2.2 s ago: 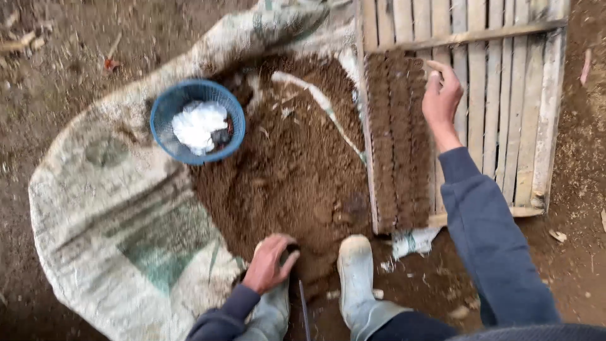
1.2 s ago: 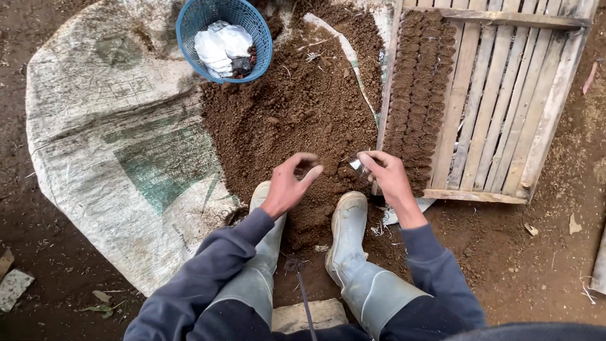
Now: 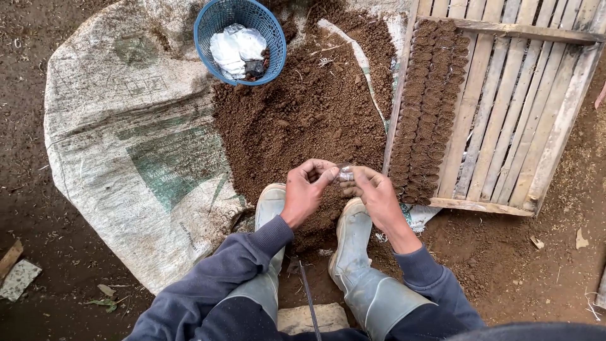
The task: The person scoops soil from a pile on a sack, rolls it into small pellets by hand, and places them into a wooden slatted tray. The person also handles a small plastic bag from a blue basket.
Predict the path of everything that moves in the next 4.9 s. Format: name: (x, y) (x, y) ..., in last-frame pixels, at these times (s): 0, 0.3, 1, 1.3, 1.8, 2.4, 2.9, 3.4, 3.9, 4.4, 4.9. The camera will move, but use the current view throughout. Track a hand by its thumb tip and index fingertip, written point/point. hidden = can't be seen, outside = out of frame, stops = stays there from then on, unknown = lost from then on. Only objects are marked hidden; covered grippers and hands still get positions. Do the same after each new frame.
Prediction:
small clear plastic seedling bag: (345, 174) (340, 169) (339, 173) (340, 174) (332, 177) (319, 181) (305, 171) (305, 173) (309, 175) (309, 179) (310, 181)
left hand: (336, 169)/(333, 165) (330, 165)/(325, 161) (334, 170)/(332, 173) (333, 180)/(341, 176) (325, 182)/(332, 172) (320, 187)/(313, 180) (310, 176)/(298, 172) (308, 181)/(300, 173) (307, 181)/(309, 177) (304, 186)/(309, 179) (306, 192)/(309, 182)
right hand: (353, 168)/(342, 169) (348, 175)/(347, 172) (344, 173)/(345, 171) (344, 174)/(346, 170) (336, 178)/(336, 174) (332, 183)/(330, 182) (339, 183)/(330, 167) (307, 201)/(308, 186) (316, 183)/(314, 185) (318, 179)/(314, 181) (322, 180)/(315, 172)

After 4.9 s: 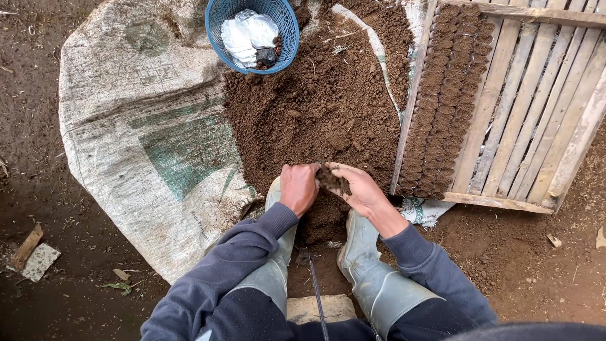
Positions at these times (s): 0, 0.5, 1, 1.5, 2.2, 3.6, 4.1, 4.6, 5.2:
small clear plastic seedling bag: (320, 172) (320, 173) (324, 174) (323, 174) (343, 173) (339, 178) (336, 181) (331, 178) (314, 162)
left hand: (315, 183)/(319, 173) (316, 183)/(320, 170) (317, 182)/(321, 175) (318, 179)/(323, 174) (322, 155)/(324, 153) (338, 165)/(344, 176) (340, 165)/(347, 172) (328, 165)/(336, 168) (301, 149)/(316, 160)
right hand: (333, 171)/(326, 163) (326, 176)/(323, 163) (325, 180)/(326, 170) (326, 179)/(329, 166) (345, 170)/(342, 165) (339, 188)/(338, 188) (344, 178)/(340, 174) (334, 175)/(330, 172) (339, 171)/(337, 165)

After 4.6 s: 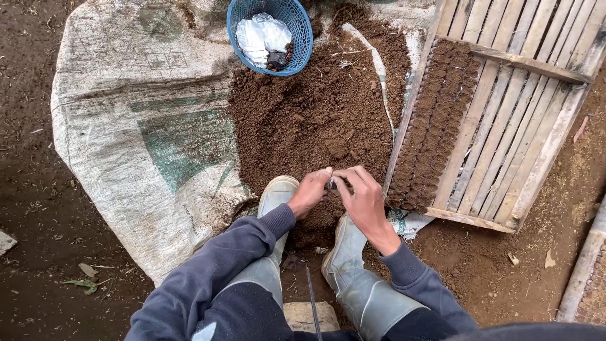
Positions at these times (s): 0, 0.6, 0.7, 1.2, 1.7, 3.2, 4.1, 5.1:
small clear plastic seedling bag: (331, 183) (317, 166) (315, 165) (317, 168) (315, 168) (324, 175) (321, 174) (327, 176)
left hand: (329, 170)/(335, 174) (306, 152)/(319, 164) (304, 150)/(314, 163) (308, 153)/(314, 168) (305, 152)/(312, 166) (319, 159)/(324, 175) (314, 156)/(315, 175) (322, 158)/(324, 174)
right hand: (337, 179)/(333, 177) (338, 177)/(336, 171) (323, 192)/(325, 182) (321, 188)/(321, 183) (338, 180)/(330, 169) (350, 181)/(328, 163) (319, 204)/(318, 202) (346, 176)/(337, 163)

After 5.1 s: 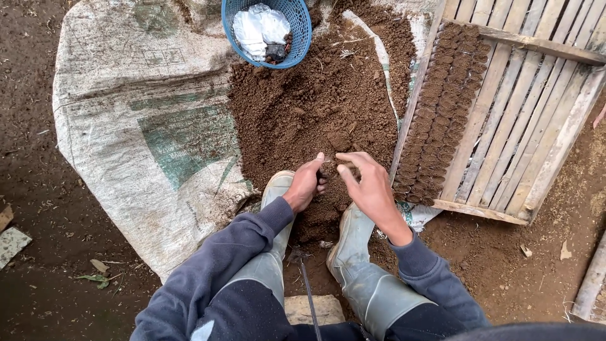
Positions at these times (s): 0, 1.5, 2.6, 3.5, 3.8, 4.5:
small clear plastic seedling bag: (328, 169) (344, 172) stops
left hand: (322, 151)/(324, 167) (344, 176)/(349, 162) (346, 179)/(353, 166) (345, 177)/(355, 163) (344, 177)/(355, 163) (350, 180)/(354, 164)
right hand: (346, 169)/(336, 155) (347, 184)/(347, 177) (348, 183)/(354, 162) (352, 181)/(350, 172) stops

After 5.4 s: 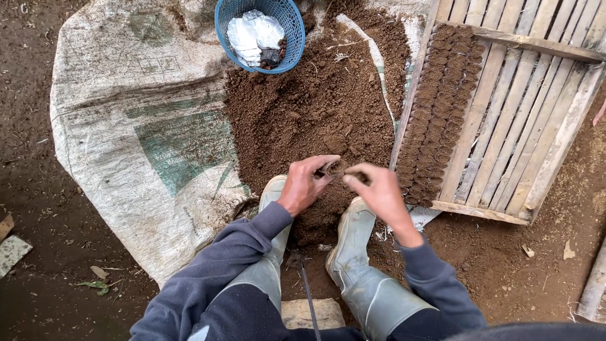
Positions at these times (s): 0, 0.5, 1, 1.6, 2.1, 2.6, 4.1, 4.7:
small clear plastic seedling bag: (334, 170) (337, 174) (338, 176) (340, 175) (334, 174) (338, 168) (363, 157) (495, 41)
left hand: (336, 174)/(338, 157) (334, 179)/(339, 165) (338, 180)/(341, 170) (336, 180)/(344, 166) (336, 183)/(340, 162) (340, 180)/(346, 164) (349, 180)/(347, 148) (319, 196)/(318, 177)
right hand: (345, 178)/(343, 172) (362, 179)/(340, 161) (344, 167)/(343, 159) (345, 183)/(344, 177) (335, 185)/(345, 155) (343, 178)/(339, 170) (373, 150)/(361, 145) (503, 36)/(499, 33)

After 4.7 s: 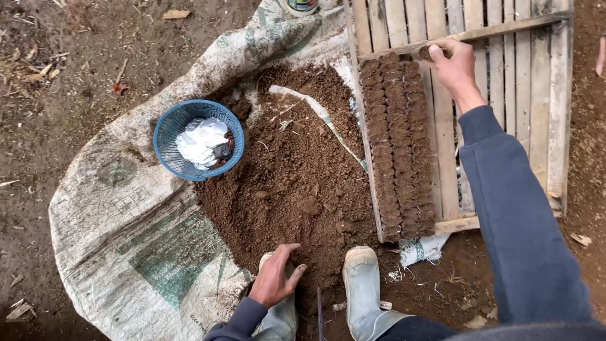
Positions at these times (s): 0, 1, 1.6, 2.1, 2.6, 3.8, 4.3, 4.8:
small clear plastic seedling bag: (427, 54) (407, 61) hidden hidden hidden hidden hidden hidden
small clear plastic seedling bag: hidden hidden hidden hidden hidden hidden (286, 125) (256, 166)
left hand: (304, 268)/(299, 248) (301, 271)/(297, 251) (283, 287)/(279, 271) outside outside (215, 216)/(193, 185) (114, 197)/(94, 187) outside
right hand: (432, 48)/(428, 45) (421, 64)/(408, 42) (445, 253)/(440, 219) outside (373, 289)/(367, 253) (354, 110)/(356, 97) (283, 119)/(283, 116) (255, 159)/(264, 172)

